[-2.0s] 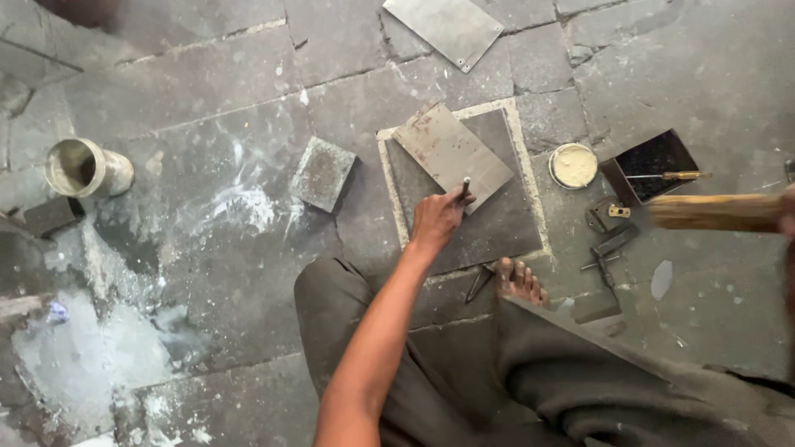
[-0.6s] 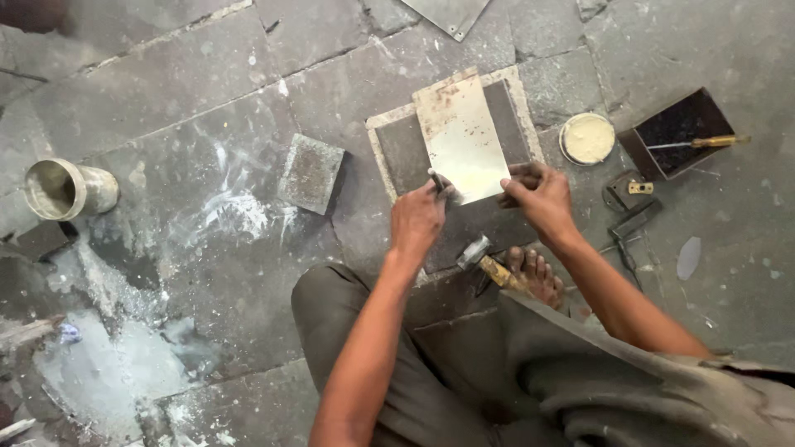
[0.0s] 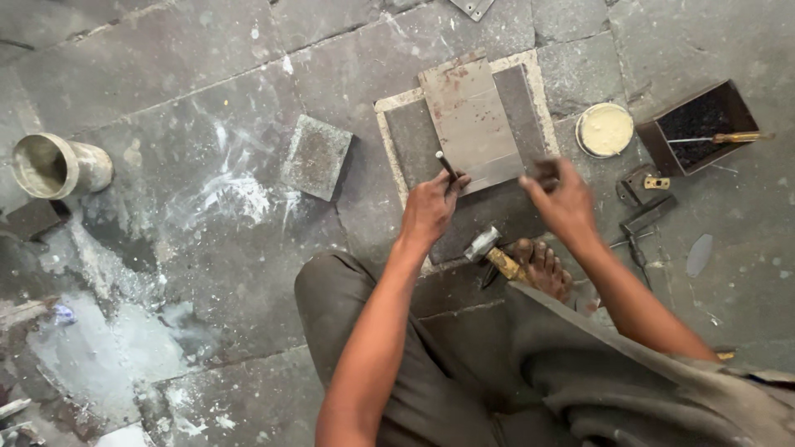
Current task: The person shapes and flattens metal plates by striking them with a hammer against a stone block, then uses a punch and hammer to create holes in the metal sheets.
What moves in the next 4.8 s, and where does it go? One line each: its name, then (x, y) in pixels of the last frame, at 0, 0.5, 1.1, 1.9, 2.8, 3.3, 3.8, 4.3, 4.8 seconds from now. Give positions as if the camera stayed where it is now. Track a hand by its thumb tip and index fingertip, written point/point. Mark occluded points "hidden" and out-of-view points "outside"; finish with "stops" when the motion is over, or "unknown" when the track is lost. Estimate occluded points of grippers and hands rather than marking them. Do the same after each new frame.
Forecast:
rust-spotted rectangular metal plate: (471, 124) (467, 116) (467, 116) (492, 101) (461, 118) stops
wooden-handled hammer: (507, 264) (605, 194) (769, 119) (519, 247) (519, 247) (647, 210) (633, 139) (552, 196) (525, 224)
long steel punch: (447, 166) (454, 155) (458, 166) (463, 173) (449, 166) (452, 164) (458, 165) (464, 164) (422, 136)
left hand: (464, 177)/(462, 173) (465, 170)/(462, 164) (460, 173)/(463, 160) (454, 177)/(464, 163) (459, 174)/(459, 168) (458, 178)/(461, 167) (456, 176)/(462, 160) (456, 182)/(463, 162) (455, 191)/(467, 174)
right hand: (525, 187)/(538, 177) (617, 246)/(629, 234) (658, 198)/(685, 181) (545, 165)/(541, 163) (513, 216)/(536, 207) (642, 258)/(641, 237) (609, 214)/(623, 204) (591, 239)/(613, 217) (537, 266)/(546, 253)

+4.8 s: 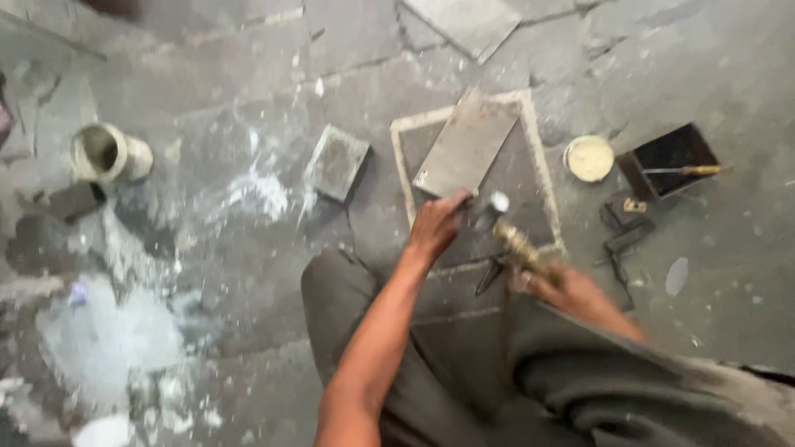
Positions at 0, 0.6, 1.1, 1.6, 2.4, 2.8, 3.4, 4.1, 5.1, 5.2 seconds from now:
rust-spotted rectangular metal plate: (466, 147) (485, 146) (458, 146) (457, 150) (457, 150) (457, 150) (480, 139) (474, 145) stops
wooden-handled hammer: (519, 245) (519, 269) (519, 269) (533, 263) (693, 220) (518, 267) (508, 276) (520, 280) (711, 203) (526, 221)
long steel punch: (432, 158) (374, 110) (439, 184) (462, 181) (467, 188) (463, 186) (443, 172) (455, 183) (468, 189) (467, 190)
left hand: (457, 210)/(469, 196) (411, 107)/(413, 107) (454, 190)/(455, 183) (462, 198)/(463, 186) (465, 196)/(468, 183) (466, 193)/(466, 184) (455, 178)/(452, 173) (463, 195)/(462, 186) stops
right hand: (530, 283)/(538, 273) (541, 168)/(541, 169) (495, 181)/(494, 184) (545, 293)/(554, 280) (611, 220)/(625, 200) (540, 278)/(549, 265) (515, 187)/(517, 183) (534, 306)/(540, 284) (612, 228)/(618, 225) (559, 256)/(569, 247)

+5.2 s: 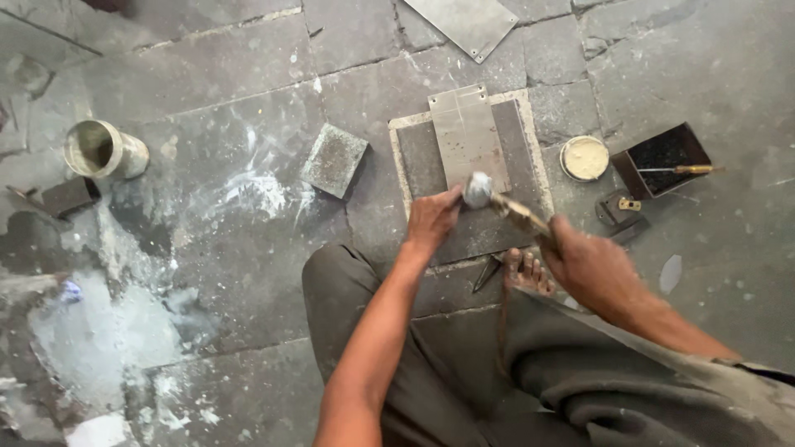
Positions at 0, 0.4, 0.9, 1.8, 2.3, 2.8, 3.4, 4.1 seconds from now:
rust-spotted rectangular metal plate: (468, 143) (475, 131) (475, 141) (459, 141) (459, 141) (459, 141) (450, 120) (440, 128)
wooden-handled hammer: (522, 217) (511, 266) (511, 266) (532, 249) (530, 200) (520, 202) (533, 260) (531, 265)
long steel punch: (463, 186) (458, 187) (426, 176) (451, 177) (463, 186) (452, 166) (437, 142) (476, 314)
left hand: (460, 197)/(464, 184) (460, 191)/(462, 182) (430, 180)/(436, 170) (461, 190)/(461, 185) (461, 193)/(466, 184) (456, 194)/(465, 180) (450, 165)/(447, 161) (453, 167)/(428, 146)
right hand: (553, 251)/(563, 243) (534, 215)/(539, 215) (489, 184)/(491, 184) (544, 295)/(551, 268) (562, 231)/(578, 227) (554, 239)/(573, 234) (525, 290)/(542, 282) (522, 297)/(536, 294)

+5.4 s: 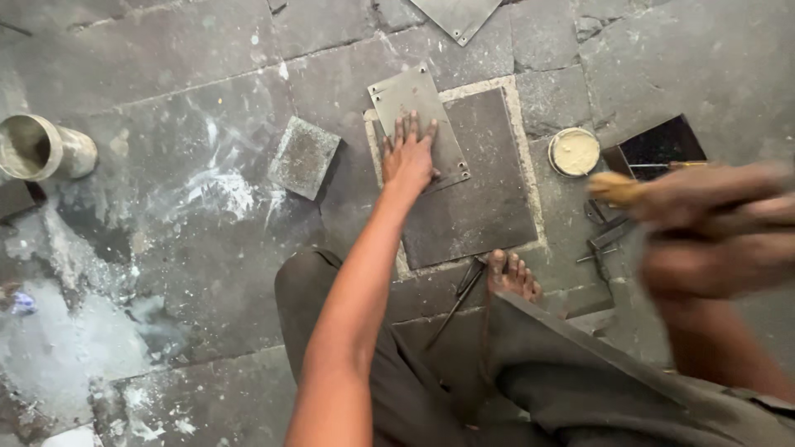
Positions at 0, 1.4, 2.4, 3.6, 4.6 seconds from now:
rust-spotted rectangular metal plate: (419, 128) (422, 129) (447, 132) (440, 190) (444, 188)
wooden-handled hammer: (646, 196) (514, 198) (510, 214) (537, 157) (672, 218)
left hand: (435, 176)/(432, 122) (442, 179)/(440, 122) (445, 161)/(438, 113) (447, 205)/(436, 149) (467, 204)/(429, 146)
right hand: (618, 195)/(618, 189) (530, 225)/(546, 221) (524, 242)/(539, 237) (542, 197)/(561, 197) (560, 191)/(572, 177)

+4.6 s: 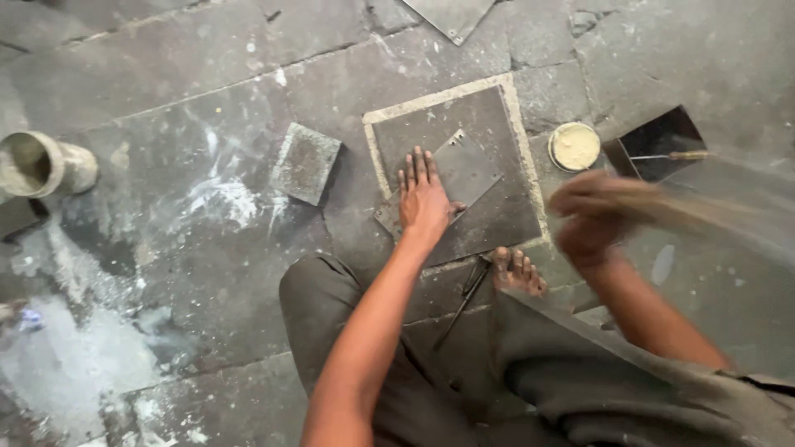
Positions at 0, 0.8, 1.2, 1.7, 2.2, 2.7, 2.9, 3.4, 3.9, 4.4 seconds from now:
rust-spotted rectangular metal plate: (440, 195) (440, 196) (441, 193) (439, 193) (460, 218) (437, 198) (434, 197) (433, 196) (430, 196) (431, 176)
wooden-handled hammer: (671, 211) (543, 156) (506, 171) (510, 170) (534, 207) (543, 188) (518, 184) (530, 192) (480, 155) (564, 200)
left hand: (465, 208)/(424, 153) (466, 210)/(425, 155) (466, 206)/(426, 152) (462, 209)/(421, 159) (464, 207)/(446, 192) (456, 206)/(435, 162) (454, 208)/(434, 163) (453, 204)/(432, 160) (454, 205)/(432, 161) (437, 174)/(398, 143)
right hand: (556, 191)/(568, 175) (535, 192)/(551, 183) (524, 207)/(539, 209) (523, 210)/(540, 204) (535, 247)/(552, 238) (545, 220)/(557, 205) (531, 224)/(546, 221) (537, 232)/(553, 218) (497, 186)/(512, 170) (554, 234)/(565, 229)

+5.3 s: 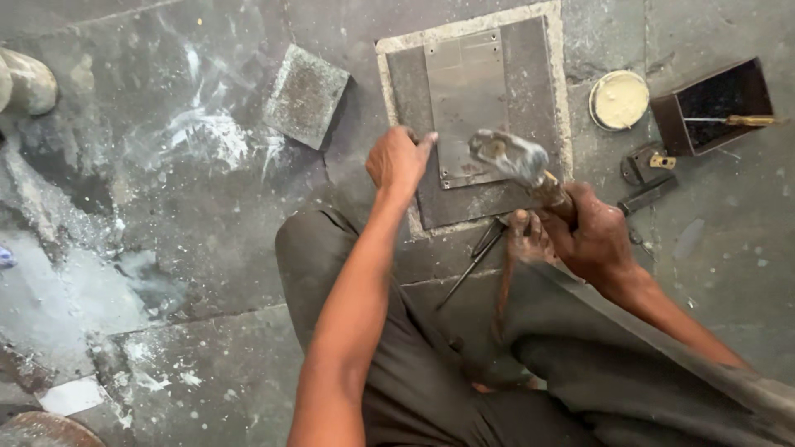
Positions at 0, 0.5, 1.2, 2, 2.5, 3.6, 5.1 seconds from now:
wooden-handled hammer: (544, 186) (498, 203) (564, 242) stops
small brass plate with holes: (662, 161) (662, 161) (694, 151) (470, 166) (487, 161) (491, 171) (499, 157)
left hand: (435, 137)/(413, 144) (440, 141)/(414, 148) (454, 133)/(435, 136) (470, 171)/(468, 157) (481, 164)/(473, 156) (471, 164)/(476, 158) (483, 169)/(481, 157)
right hand: (544, 213)/(558, 201) (512, 222)/(531, 210) (673, 172)/(677, 150) (603, 134)/(622, 120) (596, 134)/(617, 120) (645, 135)/(648, 108) (539, 188)/(527, 161)

